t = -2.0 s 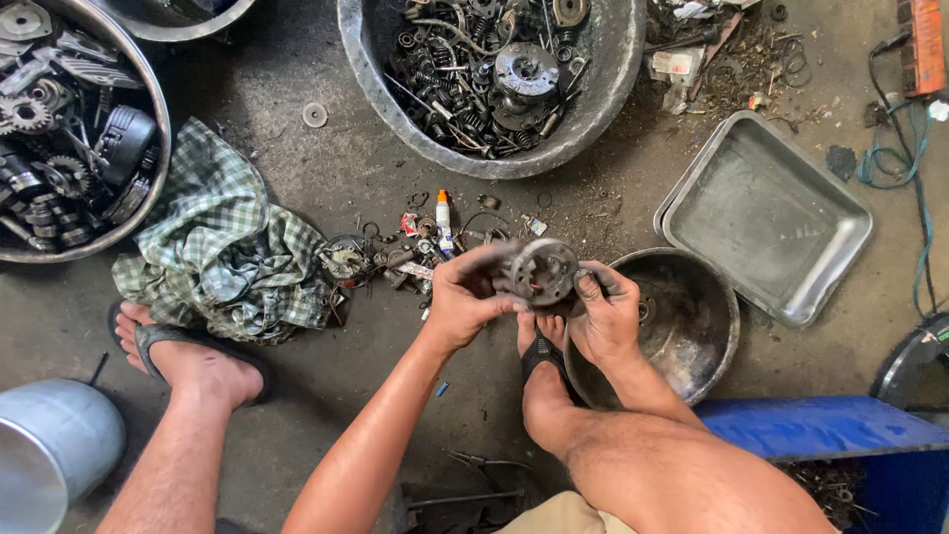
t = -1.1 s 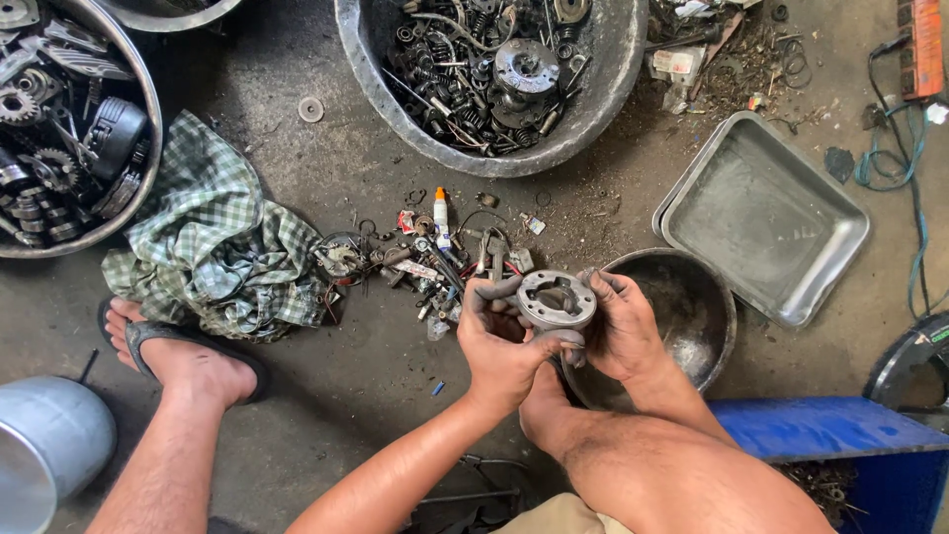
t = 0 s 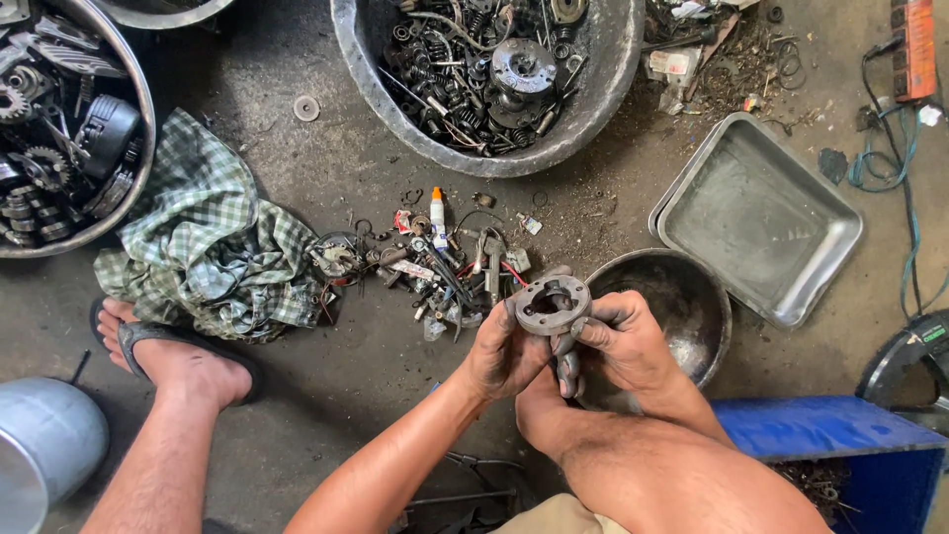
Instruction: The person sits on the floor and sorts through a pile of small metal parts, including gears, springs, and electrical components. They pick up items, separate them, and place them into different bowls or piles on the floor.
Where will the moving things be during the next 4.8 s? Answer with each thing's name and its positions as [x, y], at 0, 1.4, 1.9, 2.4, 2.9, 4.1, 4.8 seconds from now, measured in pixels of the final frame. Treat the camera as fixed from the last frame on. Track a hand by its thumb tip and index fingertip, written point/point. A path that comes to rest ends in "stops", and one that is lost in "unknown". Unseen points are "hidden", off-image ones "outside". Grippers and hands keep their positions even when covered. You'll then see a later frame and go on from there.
round metal ring with holes: [553, 304] [542, 273] [515, 279] outside hidden hidden hidden
left hand: [504, 305]/[570, 275] [516, 279]/[507, 265] [495, 271]/[488, 279] outside [339, 236]/[333, 223] [462, 281]/[463, 277] unknown
right hand: [569, 344]/[561, 340] [575, 269]/[563, 256] [536, 267]/[537, 272] [527, 270]/[519, 271] [514, 272]/[507, 274] [496, 284]/[494, 271] [529, 258]/[525, 248]

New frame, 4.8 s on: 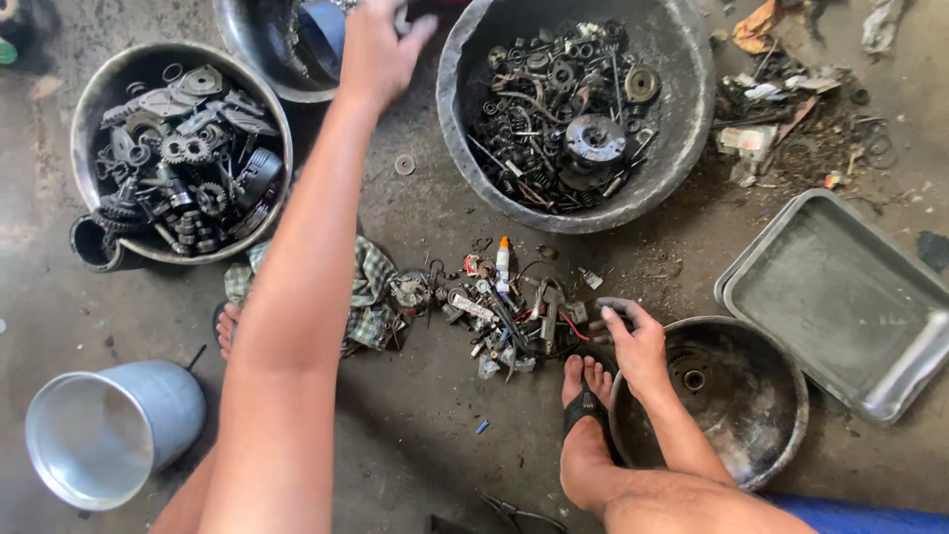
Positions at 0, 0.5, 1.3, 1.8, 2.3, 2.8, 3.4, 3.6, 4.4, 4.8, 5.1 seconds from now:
small round speaker with wires: [411, 289] [407, 281] [536, 300] [560, 296] [557, 294] [520, 299] [516, 298] [516, 305] [520, 302] [507, 303] [504, 311]
right hand: [602, 315]/[599, 304] [579, 320]/[574, 311] [576, 284]/[548, 279] [590, 295]/[577, 297] [563, 298]/[553, 292] [539, 281]/[513, 283] [540, 301]/[529, 270] [546, 296]/[535, 276] [556, 285]/[532, 275] [519, 315]/[533, 284] [500, 330]/[521, 278]

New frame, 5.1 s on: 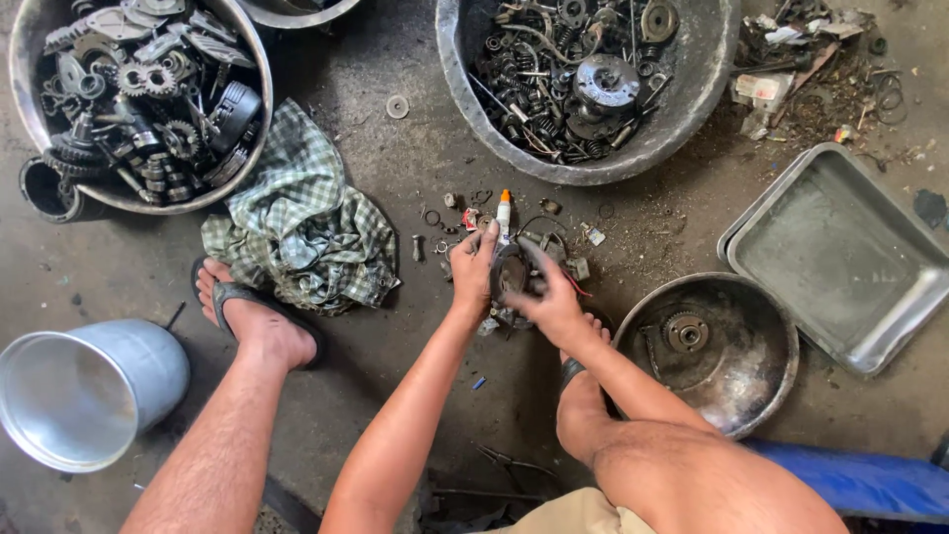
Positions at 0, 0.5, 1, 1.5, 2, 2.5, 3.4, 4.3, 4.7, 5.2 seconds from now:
small round speaker with wires: [510, 273] [506, 289] [511, 286] [524, 279] [526, 276] [542, 266] [560, 257] stops
thin brown metal strip: hidden hidden [469, 253] hidden hidden hidden [524, 260] [509, 253] [506, 256] [474, 245]
left hand: [498, 225]/[500, 254] [485, 224]/[492, 264] [454, 211]/[450, 226] [520, 259]/[512, 240] [523, 250]/[516, 256] [522, 248]/[520, 254] [537, 253]/[533, 250] [539, 261]/[532, 246] [526, 264]/[520, 251] [477, 251]/[482, 245]
right hand: [503, 294]/[525, 239] [508, 334]/[505, 259] [504, 325]/[514, 253] [515, 312]/[531, 246] [526, 293]/[523, 258] [564, 252]/[547, 249] [579, 250]/[570, 251] [566, 265]/[576, 226] [568, 267]/[570, 229] [580, 268]/[574, 243]

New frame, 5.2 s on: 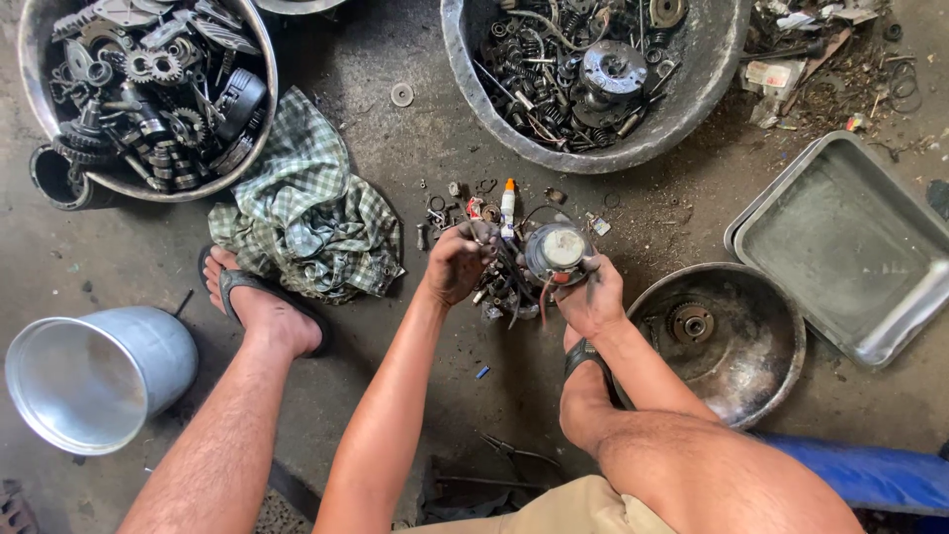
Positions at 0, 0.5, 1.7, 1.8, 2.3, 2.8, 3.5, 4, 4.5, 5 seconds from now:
small round speaker with wires: [558, 251] [544, 261] [531, 242] [538, 245] [468, 362] [447, 392] stops
thin brown metal strip: [476, 237] hidden hidden hidden [437, 231] [488, 237] [517, 256] [478, 355] hidden hidden
handful of small screws and metal bits: hidden hidden hidden hidden [444, 225] [479, 248] [459, 244] [446, 241] [512, 249] [542, 246]
left hand: [478, 243]/[483, 238] [483, 215]/[500, 226] [502, 245]/[514, 248] [507, 238]/[515, 255] [417, 203]/[437, 205] [459, 215]/[497, 202] [504, 235]/[501, 218] [428, 215]/[453, 195] [452, 220]/[522, 203] [454, 233]/[506, 199]
right hand: [583, 260]/[577, 234] [568, 250]/[564, 242] [551, 264]/[553, 254] [561, 257]/[566, 249] [480, 346]/[481, 342] [494, 270]/[507, 246] [524, 277]/[528, 268] [483, 369]/[484, 349] [559, 217]/[529, 212] [577, 212]/[525, 208]

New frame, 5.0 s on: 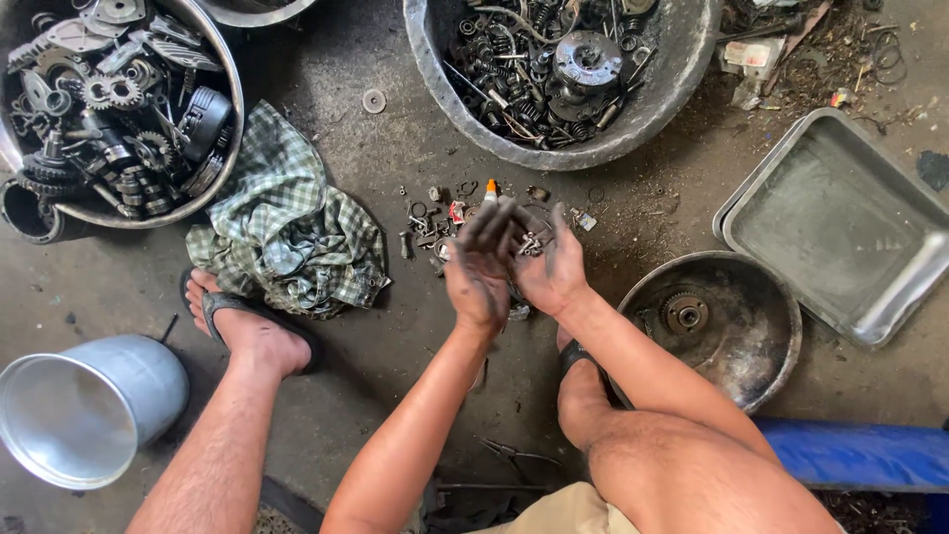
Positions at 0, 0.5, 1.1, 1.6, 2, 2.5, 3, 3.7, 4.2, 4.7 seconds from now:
handful of small screws and metal bits: [531, 243] [533, 256] [609, 279] [544, 283] [547, 280] [541, 278] [524, 258] [540, 263] [554, 268] [556, 272]
short steel bolt: [405, 245] [405, 245] [411, 239] [415, 235] [419, 232] [421, 236] hidden hidden [565, 272] [563, 274]
left hand: [438, 237]/[490, 199] [361, 217]/[358, 215] [436, 246]/[416, 225] [443, 231]/[435, 212] [433, 241]/[419, 234] [427, 256]/[433, 223] [509, 264]/[524, 240] [511, 247]/[517, 227] [420, 244]/[407, 230] [426, 238]/[416, 224]
right hand: [564, 207]/[512, 205] [591, 206]/[511, 207] [597, 234]/[597, 268] [531, 248]/[533, 272] [533, 249]/[536, 270] [527, 248]/[524, 266] [535, 221]/[515, 237] [560, 226]/[563, 265] [571, 226]/[526, 230] [585, 221]/[521, 232]

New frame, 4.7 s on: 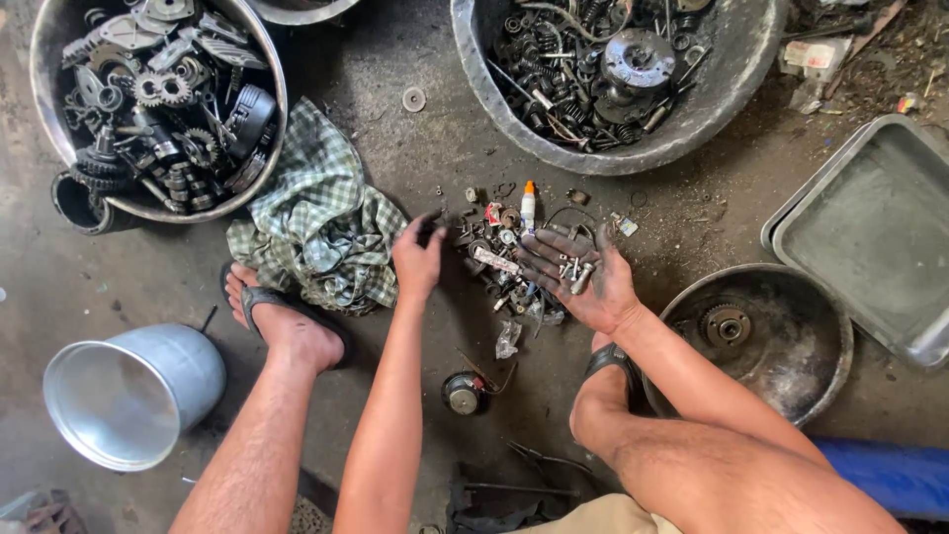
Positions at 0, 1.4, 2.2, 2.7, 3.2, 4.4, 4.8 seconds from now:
left hand: [444, 232]/[434, 218] [472, 238]/[469, 232] [462, 240]/[454, 231] [485, 246]/[476, 255] [534, 242]/[540, 252] [333, 225]/[362, 224] [338, 226]/[365, 224]
right hand: [608, 222]/[541, 230] [534, 250]/[541, 267] [536, 269]/[537, 280] [528, 250]/[524, 254] [504, 306]/[503, 277] [539, 63]/[552, 30] outside

